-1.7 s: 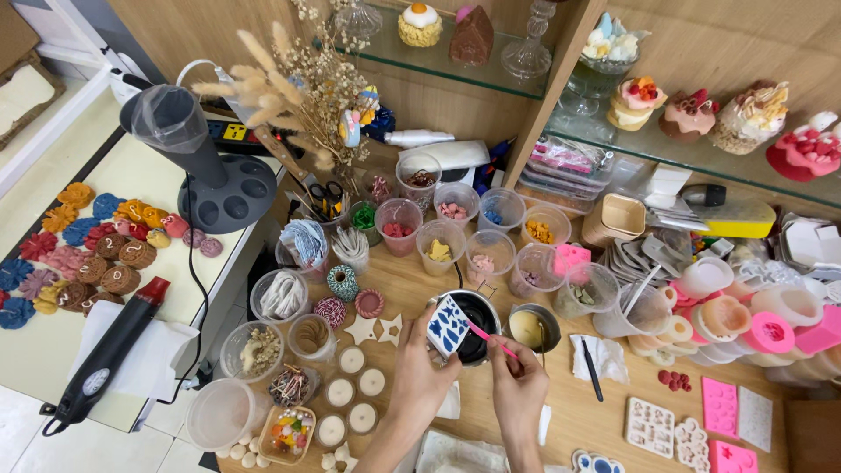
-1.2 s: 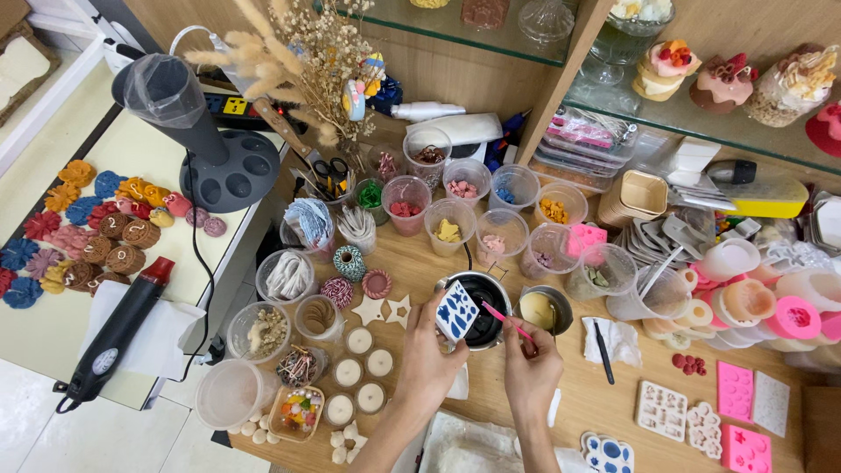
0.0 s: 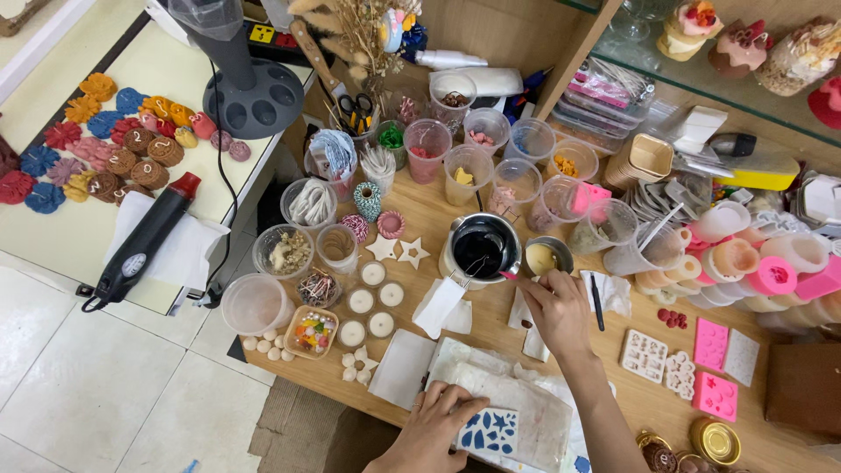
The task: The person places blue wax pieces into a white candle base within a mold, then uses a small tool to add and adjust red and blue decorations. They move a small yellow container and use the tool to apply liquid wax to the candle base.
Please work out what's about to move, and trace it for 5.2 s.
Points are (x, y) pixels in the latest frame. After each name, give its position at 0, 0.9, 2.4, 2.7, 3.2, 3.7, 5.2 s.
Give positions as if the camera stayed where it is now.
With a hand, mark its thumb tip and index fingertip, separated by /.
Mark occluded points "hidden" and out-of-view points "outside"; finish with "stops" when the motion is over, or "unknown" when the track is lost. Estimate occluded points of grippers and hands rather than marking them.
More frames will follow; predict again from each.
white silicone mold with blue wax shapes: (488, 430) hidden (499, 394) stops
small pink spatula tool: (523, 282) (524, 247) (558, 417) (559, 415) (550, 415) (545, 420) (539, 426)
right hand: (523, 290)/(519, 278) (522, 242)/(532, 241) (561, 423)/(562, 413) (560, 421)/(561, 411) (550, 417)/(551, 410) (545, 420)/(546, 416) (538, 425)/(540, 421)

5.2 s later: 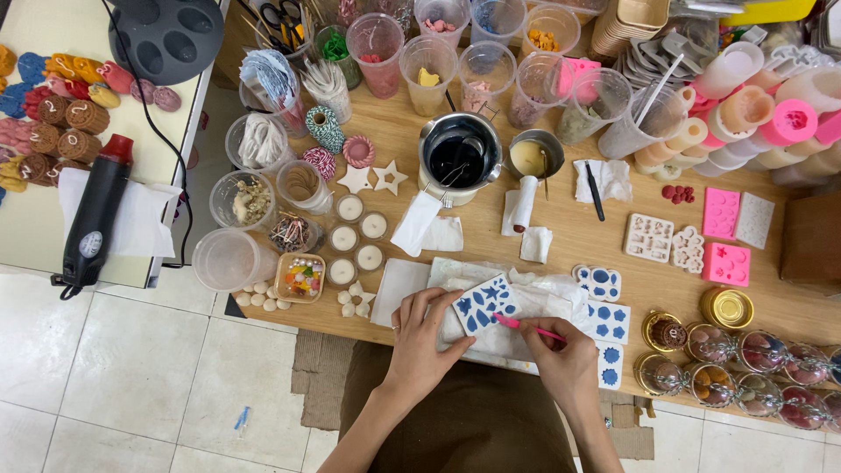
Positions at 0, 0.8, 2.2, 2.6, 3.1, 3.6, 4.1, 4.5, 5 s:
small pink spatula tool: (528, 328) (526, 334) (503, 140) (561, 169) (550, 326) (545, 323) (542, 325) stops
left hand: (471, 344)/(458, 293) (491, 336)/(477, 294) (466, 352)/(447, 299) (466, 349)/(437, 288) (471, 345)/(454, 292) (473, 345)/(454, 299) stops
right hand: (527, 327)/(530, 324) (523, 332)/(523, 330) (522, 150)/(508, 142) (562, 180)/(563, 169) (555, 327)/(552, 321) (544, 322)/(548, 321) (541, 321)/(545, 322) stops

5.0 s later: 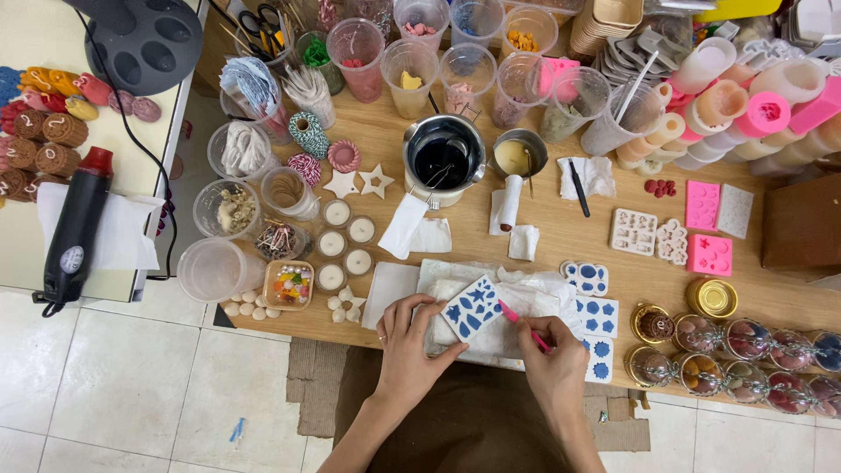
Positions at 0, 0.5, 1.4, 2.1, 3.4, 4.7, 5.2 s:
small pink spatula tool: (524, 327) (521, 327) (518, 336) (524, 334) (519, 198) (470, 125) (468, 134)
left hand: (463, 349)/(443, 305) (464, 349)/(442, 304) (464, 349)/(443, 305) (476, 337)/(465, 307) (452, 327)/(437, 332) (371, 197)/(407, 230) (403, 216)/(409, 219)
right hand: (524, 324)/(528, 324) (520, 325)/(523, 324) (522, 335)/(515, 337) (528, 335)/(523, 330) (516, 198)/(514, 200) (462, 131)/(470, 124) (467, 135)/(474, 125)

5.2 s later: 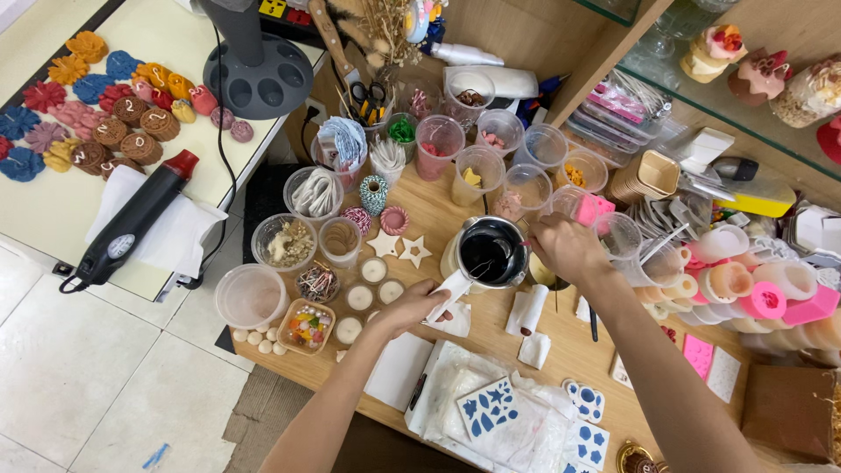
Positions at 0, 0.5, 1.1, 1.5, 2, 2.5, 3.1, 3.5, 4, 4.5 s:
small pink spatula tool: (531, 242) (526, 259) (527, 249) (526, 271) (537, 269) (531, 276) (533, 251) (528, 269) (558, 261) (532, 247)
left hand: (448, 293)/(449, 296) (448, 296)/(451, 304) (461, 310)/(463, 314) stops
right hand: (530, 242)/(538, 236) (529, 257)/(536, 258) (524, 248)/(530, 242) (523, 273)/(528, 269) (537, 271)/(540, 268) (528, 276)/(534, 274) (532, 252)/(535, 247) (535, 282)/(531, 271) (563, 265)/(564, 259) (533, 245)/(543, 242)

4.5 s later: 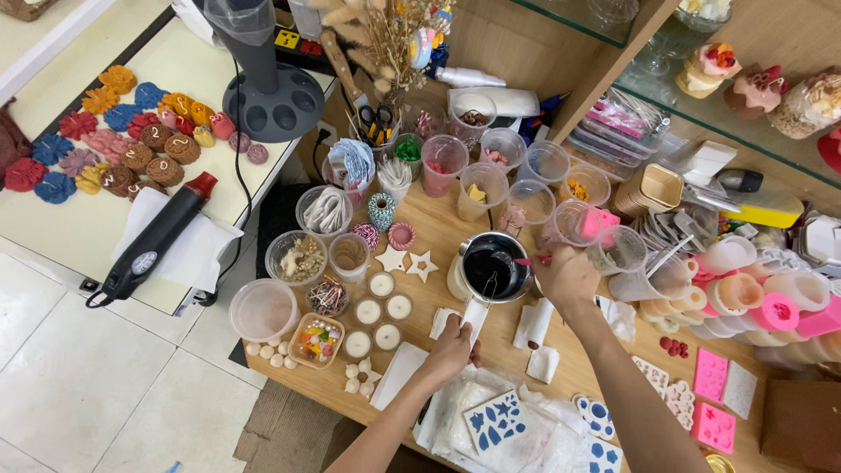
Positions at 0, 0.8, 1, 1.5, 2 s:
small pink spatula tool: (534, 261) (523, 271) (523, 271) (539, 276) (585, 281)
left hand: (469, 323)/(470, 329) (447, 310)/(448, 317) stops
right hand: (535, 259)/(544, 257) (548, 286)/(521, 264) (550, 289)/(524, 266) (570, 301)/(542, 275) (597, 295)/(590, 283)

